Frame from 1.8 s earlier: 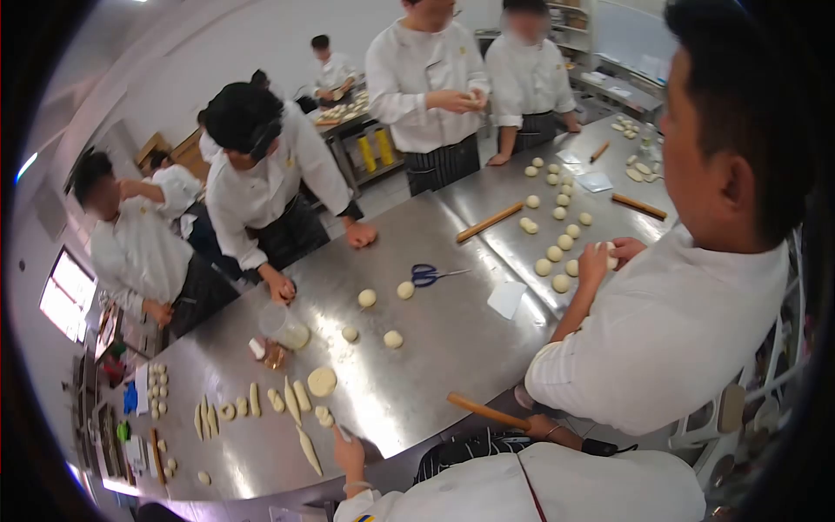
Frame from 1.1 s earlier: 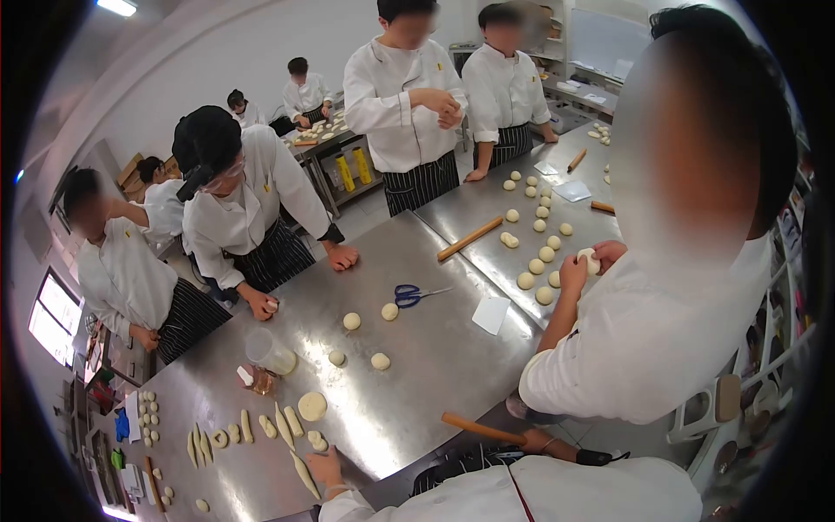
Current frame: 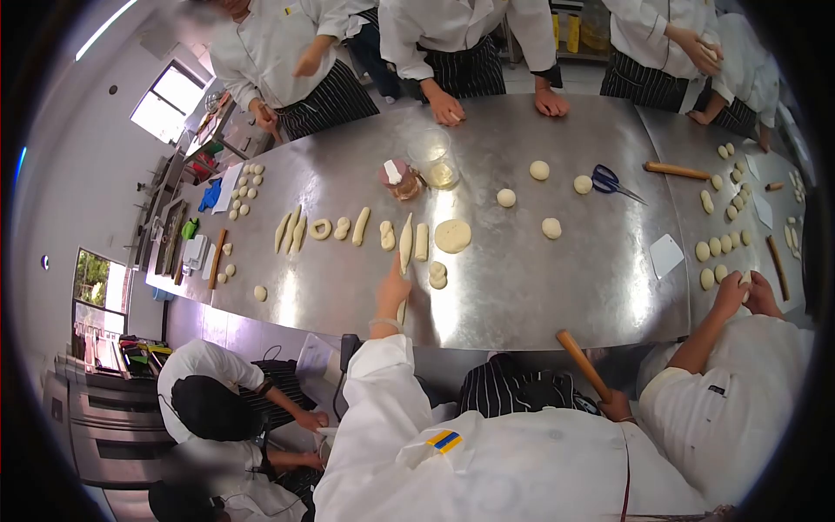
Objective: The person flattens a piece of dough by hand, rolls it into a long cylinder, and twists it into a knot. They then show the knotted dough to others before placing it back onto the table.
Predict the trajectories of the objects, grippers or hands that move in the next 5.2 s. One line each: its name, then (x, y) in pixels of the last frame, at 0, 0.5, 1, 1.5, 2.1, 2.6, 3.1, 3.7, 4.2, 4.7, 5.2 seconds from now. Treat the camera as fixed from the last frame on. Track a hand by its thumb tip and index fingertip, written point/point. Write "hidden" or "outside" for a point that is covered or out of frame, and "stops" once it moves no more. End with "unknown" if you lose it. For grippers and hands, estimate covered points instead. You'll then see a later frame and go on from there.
wooden rolling pin: (587, 368) (583, 374) (578, 370) (555, 348) (550, 361) (545, 362) (546, 357) (553, 353) (584, 332) (626, 315) (615, 313)
small dough piece: hidden hidden hidden (463, 306) hidden hidden hidden (499, 302) (571, 290) (607, 285) (595, 279)
left hand: (403, 282)/(395, 252) (421, 263)/(435, 232) (421, 330)/(421, 324) (454, 288)/(458, 283) (406, 267)/(407, 245) (443, 329)/(444, 328) (431, 309)/(433, 304) (501, 279)/(511, 293) (565, 269)/(583, 269) (597, 263)/(615, 269) (583, 256)/(602, 261)
right hand: (599, 404)/(604, 398) (589, 411)/(594, 407) (592, 405)/(594, 397) (579, 380)/(588, 376) (567, 392)/(578, 390) (564, 392)/(571, 391) (566, 387)/(566, 386) (570, 391)/(572, 387) (590, 381)/(596, 373) (625, 367)/(630, 365) (621, 353)/(625, 350)

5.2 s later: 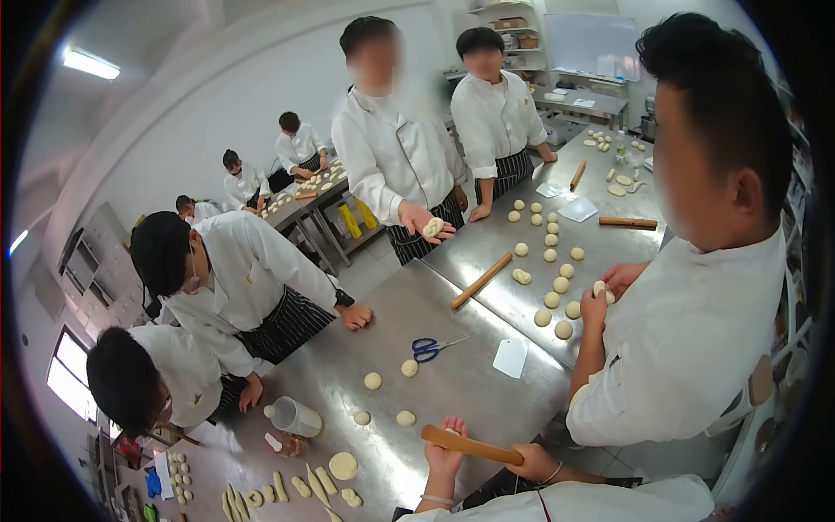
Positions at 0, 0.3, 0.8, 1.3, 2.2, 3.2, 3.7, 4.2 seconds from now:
wooden rolling pin: (476, 448) (444, 462) (443, 460) (450, 452) (460, 440) (474, 435) (482, 433) (447, 466)
small dough piece: (450, 435) (417, 454) (413, 452) (426, 443) (445, 436) (459, 431) (452, 441) (448, 449)
left hand: (429, 428)/(446, 419) (400, 440)/(420, 433) (395, 435)/(413, 427) (407, 430)/(430, 420) (419, 424)/(445, 418) (427, 420)/(462, 408) (443, 429)/(458, 414) (422, 427)/(450, 412)
right hand: (505, 465)/(511, 458) (478, 487)/(482, 480) (477, 489)/(480, 480) (480, 481)/(486, 473) (489, 474)/(497, 468) (501, 468)/(507, 459) (495, 467)/(501, 461) (490, 489)/(489, 482)

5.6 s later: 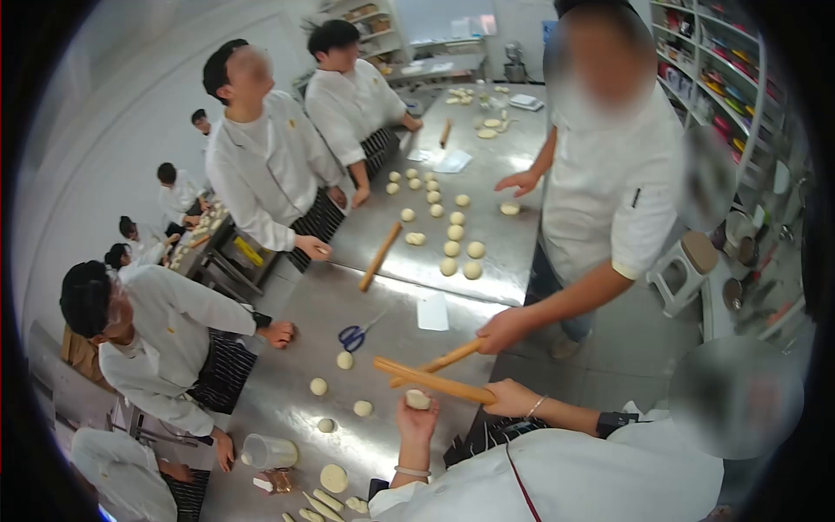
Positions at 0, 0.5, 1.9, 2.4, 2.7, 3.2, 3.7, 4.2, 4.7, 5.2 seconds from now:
wooden rolling pin: (438, 382) (472, 388) (435, 343) stops
small dough piece: (417, 399) (428, 432) (416, 393) (410, 395) (411, 394) (410, 393) (411, 392) (407, 381) stops
left hand: (404, 394)/(415, 391) (418, 417)/(419, 415) (418, 387)/(412, 385) (410, 387)/(408, 392) (410, 386)/(408, 391) (410, 385)/(409, 391) (410, 385)/(407, 388) (414, 386)/(401, 375) stops
right hand: (484, 408)/(484, 398) (510, 404)/(512, 397) (484, 336)/(478, 319) (488, 319)/(484, 316) stops

